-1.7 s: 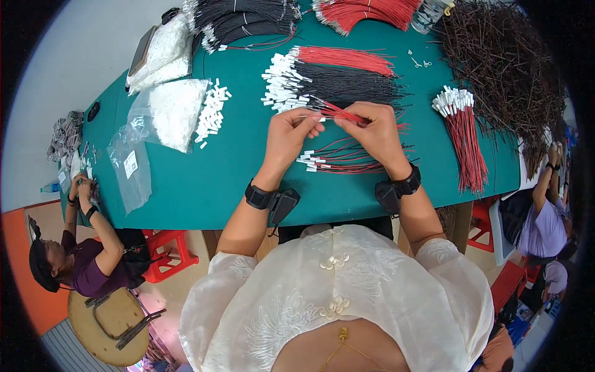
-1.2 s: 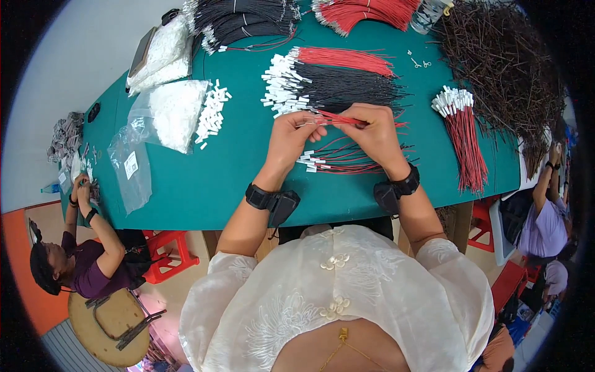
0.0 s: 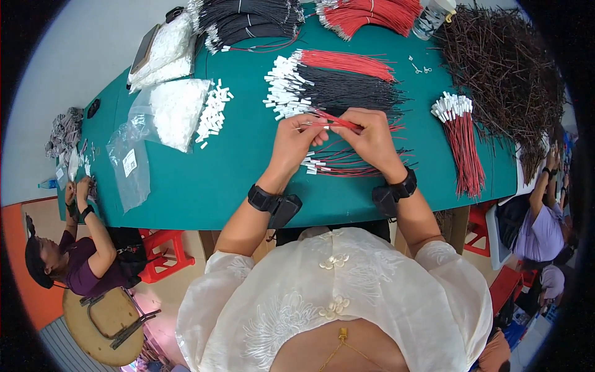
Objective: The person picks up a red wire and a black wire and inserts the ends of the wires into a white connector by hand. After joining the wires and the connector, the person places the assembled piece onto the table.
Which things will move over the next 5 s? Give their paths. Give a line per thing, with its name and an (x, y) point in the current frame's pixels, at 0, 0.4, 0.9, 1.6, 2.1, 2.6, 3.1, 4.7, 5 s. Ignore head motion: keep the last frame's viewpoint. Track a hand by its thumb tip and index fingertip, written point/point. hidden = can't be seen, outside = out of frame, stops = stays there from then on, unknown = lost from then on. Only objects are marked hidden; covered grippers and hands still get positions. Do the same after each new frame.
bunch of red wires: (348, 125) (349, 120) (357, 109) (340, 117) (358, 110) (354, 114) (360, 110) (360, 115) (360, 115)
black wire with white connector: (327, 127) (332, 132) (346, 148) (352, 148) (352, 148) (352, 148) (352, 148) hidden hidden
black wire with white connector: hidden hidden hidden hidden hidden (282, 96) (301, 103) (326, 118) (326, 118)
right hand: (335, 128)/(340, 124) (349, 126)/(356, 129) (358, 113)/(363, 112) (340, 123)/(343, 128) (346, 114)/(351, 114) (342, 117)/(347, 116) (345, 116)/(346, 113) (346, 121)/(347, 115) (345, 121)/(346, 115)

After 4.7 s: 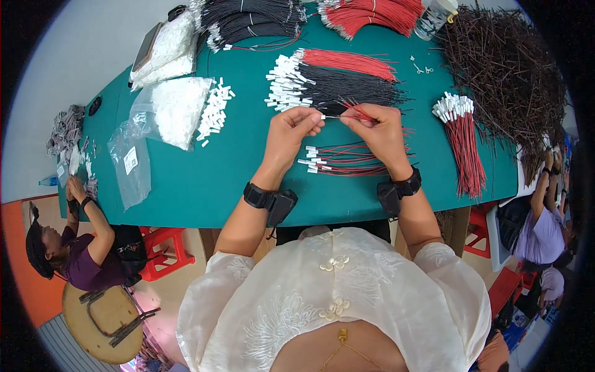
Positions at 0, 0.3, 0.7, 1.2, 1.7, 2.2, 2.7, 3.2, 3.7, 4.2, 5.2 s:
bunch of red wires: (361, 114) (361, 114) (360, 115) (359, 118) (356, 118) (355, 106) (346, 111) (353, 107) (355, 117) (353, 117) (359, 114)
black wire with white connector: (327, 117) (327, 117) (328, 117) (329, 119) (331, 123) (339, 135) (350, 145) (350, 145) hidden hidden hidden
black wire with white connector: hidden hidden hidden hidden hidden hidden (294, 100) (314, 110) (326, 117) stops
left hand: (317, 115)/(321, 115) (317, 115)/(321, 115) (317, 115)/(322, 116) (319, 116)/(323, 116) (323, 118)/(327, 119) (318, 133)/(317, 131) (294, 104)/(292, 99) (307, 111)/(306, 108) (319, 120)/(321, 114) stops
right hand: (347, 120)/(348, 114) (346, 120)/(347, 114) (347, 121)/(348, 114) (345, 122)/(346, 114) (340, 123)/(341, 117) (354, 114)/(360, 117) (345, 116)/(353, 120) (347, 112)/(348, 113) (343, 119)/(348, 121) stops

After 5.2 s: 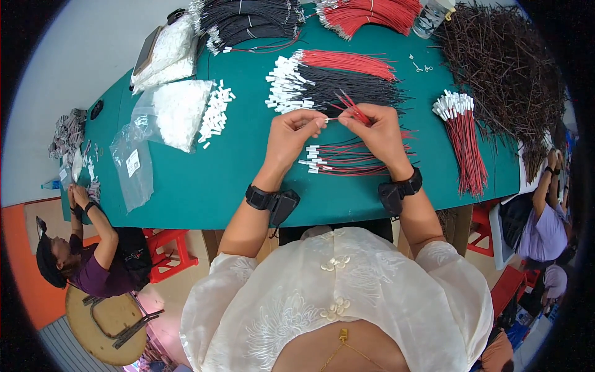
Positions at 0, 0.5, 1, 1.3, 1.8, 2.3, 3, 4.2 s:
bunch of red wires: (359, 113) (361, 113) (360, 116) (359, 118) (355, 120) (355, 121) (366, 101) (344, 130)
black wire with white connector: (329, 120) (326, 117) (327, 118) (327, 119) (328, 123) (330, 125) (347, 132) hidden
right hand: (344, 120)/(345, 117) (347, 118)/(349, 112) (347, 122)/(348, 115) (346, 123)/(346, 116) (342, 124)/(343, 117) (339, 124)/(342, 118) (367, 108)/(368, 109) (336, 128)/(336, 124)

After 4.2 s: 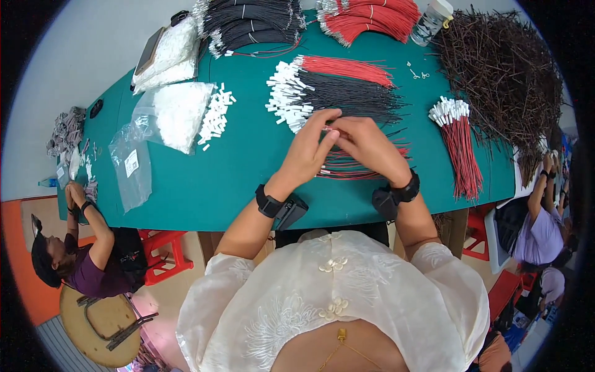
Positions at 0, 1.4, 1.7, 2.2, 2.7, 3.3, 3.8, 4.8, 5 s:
bunch of red wires: (342, 135) (359, 116) (359, 119) (358, 121) (357, 118) (358, 117) (355, 119) (356, 110) (355, 118)
black wire with white connector: (327, 128) (326, 120) (328, 121) (328, 125) (328, 123) (328, 121) (329, 124) (349, 146) (349, 146)
left hand: (340, 135)/(339, 112) (317, 120)/(321, 117) (320, 122)/(322, 119) (322, 124)/(323, 122) (320, 121)/(322, 118) (319, 120)/(321, 117) (322, 123)/(323, 120) (320, 138)/(320, 134) (306, 122)/(304, 115)
right hand: (335, 133)/(335, 129) (344, 120)/(349, 117) (342, 125)/(344, 121) (339, 125)/(342, 120) (341, 123)/(345, 123) (342, 121)/(345, 122) (338, 124)/(342, 124) (358, 112)/(360, 107) (347, 119)/(349, 114)

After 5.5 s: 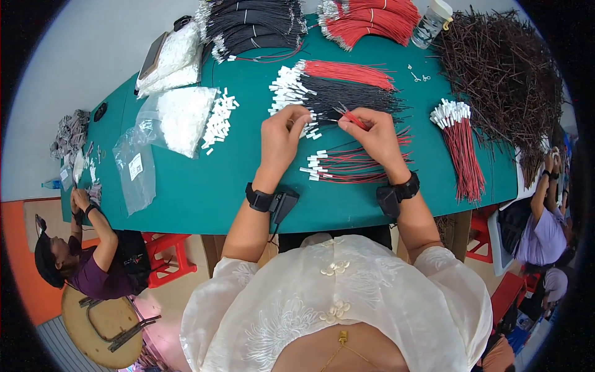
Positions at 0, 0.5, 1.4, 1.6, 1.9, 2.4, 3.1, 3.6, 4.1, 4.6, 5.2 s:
bunch of red wires: (356, 121) (355, 123) (353, 123) (353, 123) (353, 125) (351, 128) (352, 128) (352, 128) (351, 119) (343, 123) (346, 123)
black wire with white connector: (314, 117) (325, 124) (326, 125) (326, 125) (326, 127) (329, 132) (330, 134) (330, 132) (329, 129) (346, 150) (346, 150)
left hand: (309, 118)/(306, 111) (316, 123)/(319, 120) (320, 130)/(321, 121) unknown

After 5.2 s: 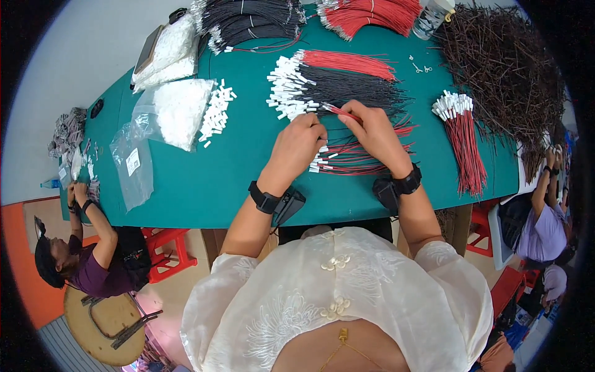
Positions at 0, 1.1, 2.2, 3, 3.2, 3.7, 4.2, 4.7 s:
black wire with white connector: (326, 137) (328, 123) (326, 118) (327, 122) (328, 123) (328, 125) (346, 144) (346, 144)
left hand: (323, 139)/(322, 135) (321, 121)/(323, 120) (318, 121)/(319, 114) (321, 127)/(320, 118) (323, 127)/(322, 120) (323, 127)/(321, 122) (308, 128)/(309, 121) (310, 129)/(312, 125)

